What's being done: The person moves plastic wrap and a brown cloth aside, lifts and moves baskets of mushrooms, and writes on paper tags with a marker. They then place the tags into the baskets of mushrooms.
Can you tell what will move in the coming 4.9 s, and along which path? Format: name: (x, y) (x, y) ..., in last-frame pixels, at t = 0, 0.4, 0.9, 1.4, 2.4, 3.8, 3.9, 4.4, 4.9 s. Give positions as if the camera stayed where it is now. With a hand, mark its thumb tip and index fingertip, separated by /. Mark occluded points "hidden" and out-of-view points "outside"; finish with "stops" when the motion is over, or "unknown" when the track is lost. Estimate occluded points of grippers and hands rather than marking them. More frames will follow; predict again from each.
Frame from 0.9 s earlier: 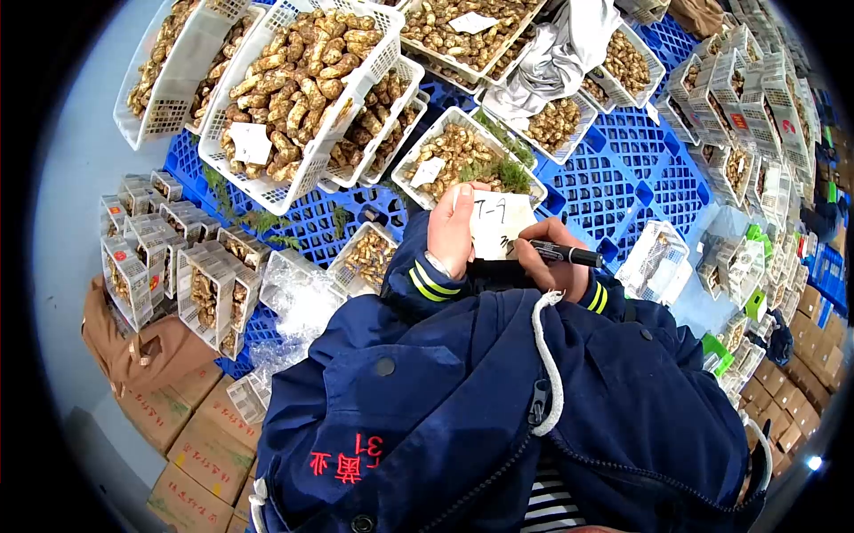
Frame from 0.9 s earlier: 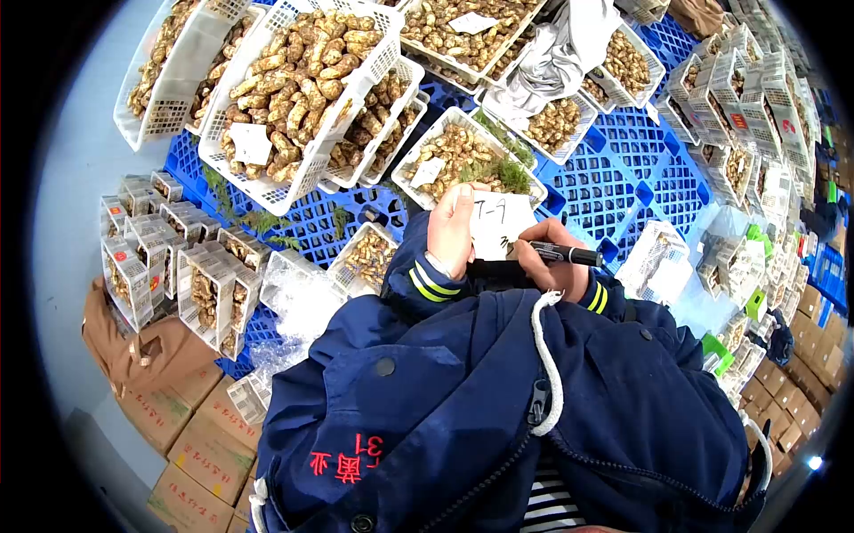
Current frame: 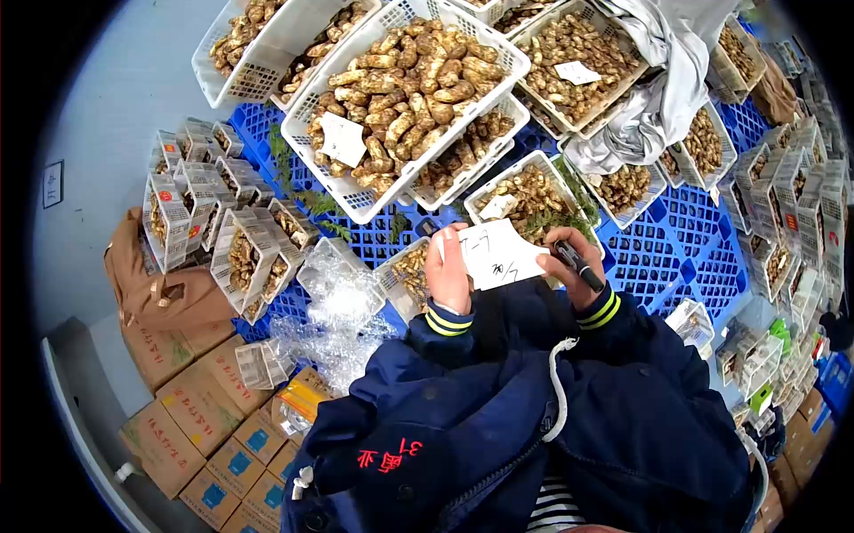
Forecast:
black marker pen: (576, 264) (504, 142) (535, 146) (667, 305) (655, 399) (746, 394) (752, 392) (686, 378) (761, 385)
white paper tag marked 7-9: (498, 255) (476, 157) (473, 150) (471, 144) (471, 144) hidden hidden hidden hidden
stack of blank white paper tags: (488, 253) (415, 248) (437, 222) (589, 248) (652, 360) (736, 349) (741, 348) (681, 356) (688, 336)
black marker cap: hidden hidden hidden (574, 260) (609, 324) hidden hidden hidden hidden
left hand: (446, 231)/(464, 230) (357, 222)/(376, 218) (381, 185)/(407, 184) (580, 220)/(590, 227) (633, 303)/(627, 312) (763, 347)/(757, 346) (769, 346)/(763, 345) (770, 331)/(765, 332) (768, 359)/(765, 356)
right hand: (545, 257)/(549, 240) (497, 142)/(501, 133) (517, 133)/(518, 129) (655, 286)/(660, 279) (660, 388)/(664, 388) (750, 382)/(751, 381) (756, 379)/(757, 379) (690, 368)/(692, 371) (768, 376)/(766, 369)

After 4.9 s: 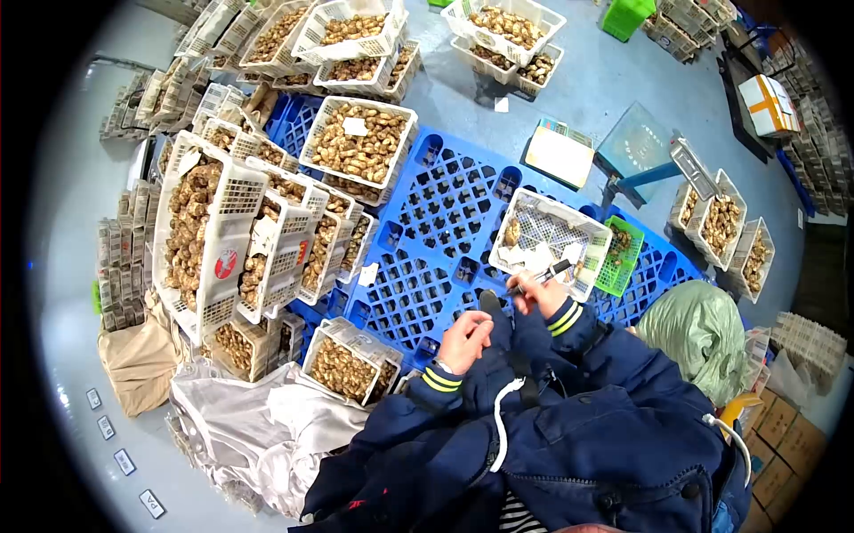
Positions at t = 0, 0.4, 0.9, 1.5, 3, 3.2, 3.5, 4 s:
black marker pen: (547, 274) (513, 287) (497, 323) (493, 358) hidden hidden hidden hidden
black marker cap: hidden (482, 322) (484, 339) (479, 368) hidden hidden hidden hidden
left hand: (489, 322)/(489, 318) (499, 320)/(493, 313) (497, 339)/(493, 334) (468, 343)/(475, 330) (410, 350)/(419, 345) (411, 349)/(421, 346) (423, 333)/(433, 330) (443, 321)/(453, 320)
right hand: (522, 273)/(512, 284) (488, 305)/(488, 310) (502, 301)/(500, 303) (491, 376)/(487, 365) (574, 367)/(576, 362) (581, 362)/(583, 355) (571, 365)/(575, 360) (566, 371)/(570, 355)

